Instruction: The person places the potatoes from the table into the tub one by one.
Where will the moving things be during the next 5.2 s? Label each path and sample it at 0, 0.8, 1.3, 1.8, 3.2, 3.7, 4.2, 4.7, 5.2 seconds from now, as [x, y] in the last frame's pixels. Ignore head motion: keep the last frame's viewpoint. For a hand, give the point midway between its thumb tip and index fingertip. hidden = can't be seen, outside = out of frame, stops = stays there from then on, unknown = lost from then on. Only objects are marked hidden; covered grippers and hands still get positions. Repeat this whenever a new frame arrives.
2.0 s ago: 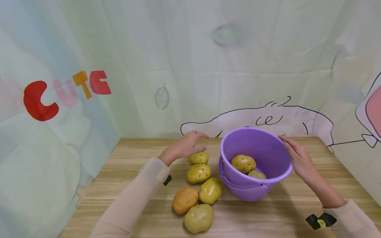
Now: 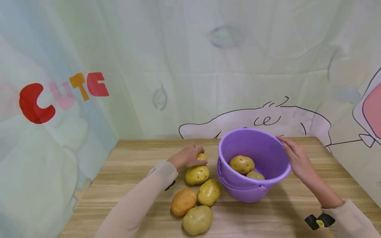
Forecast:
yellow potato with dark spots: [200, 158] [200, 157] [199, 156] [198, 155] [207, 140] [215, 138] [224, 140] [232, 144] [238, 148]
left hand: [198, 157] [198, 155] [197, 154] [197, 153] [205, 140] [214, 137] [222, 140] [231, 143] [238, 148]

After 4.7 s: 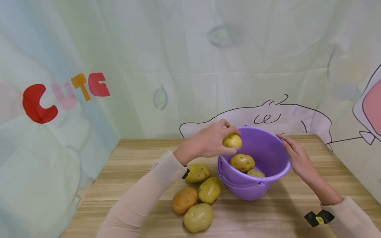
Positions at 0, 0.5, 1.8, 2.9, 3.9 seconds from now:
yellow potato with dark spots: [232, 142] [238, 146] [254, 162] stops
left hand: [230, 141] [237, 146] [225, 139] [206, 144] [200, 161]

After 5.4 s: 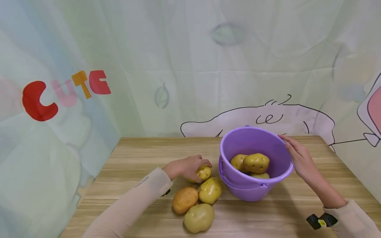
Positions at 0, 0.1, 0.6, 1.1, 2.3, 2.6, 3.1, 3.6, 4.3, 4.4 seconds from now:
yellow potato with dark spots: [201, 173] [201, 173] [200, 173] [199, 172] [198, 160] [199, 156] [202, 148] [211, 140] [223, 137] [225, 137]
left hand: [199, 173] [199, 173] [199, 173] [197, 172] [197, 160] [197, 155] [200, 147] [208, 141] [221, 138] [223, 139]

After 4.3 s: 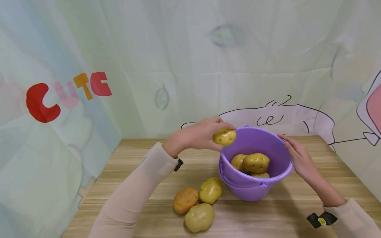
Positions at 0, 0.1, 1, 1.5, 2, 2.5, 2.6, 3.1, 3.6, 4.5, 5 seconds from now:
yellow potato with dark spots: [224, 137] [226, 137] [242, 143] [238, 163] stops
left hand: [222, 138] [224, 138] [239, 143] [237, 141] [227, 140] [214, 139] [211, 140] [202, 148] [195, 159] [190, 181] [190, 190]

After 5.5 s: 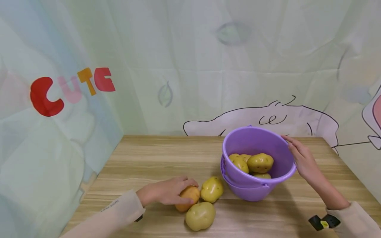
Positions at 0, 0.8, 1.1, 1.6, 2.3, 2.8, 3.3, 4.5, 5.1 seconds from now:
orange-brown potato: [188, 198] [186, 196] [186, 192] [187, 184] [192, 165] [199, 155] [213, 149] [249, 151] [254, 156]
left hand: [189, 193] [188, 190] [187, 186] [188, 177] [193, 159] [199, 151] [213, 144] [249, 147] [253, 152]

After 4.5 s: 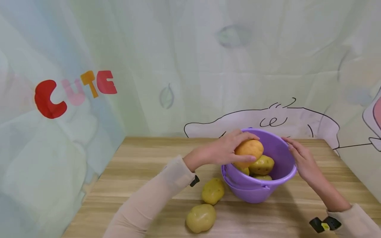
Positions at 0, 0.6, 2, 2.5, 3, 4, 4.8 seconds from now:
orange-brown potato: [249, 152] [254, 157] [260, 177] stops
left hand: [249, 149] [253, 154] [229, 150] [213, 150] [203, 164] [211, 183] [213, 187]

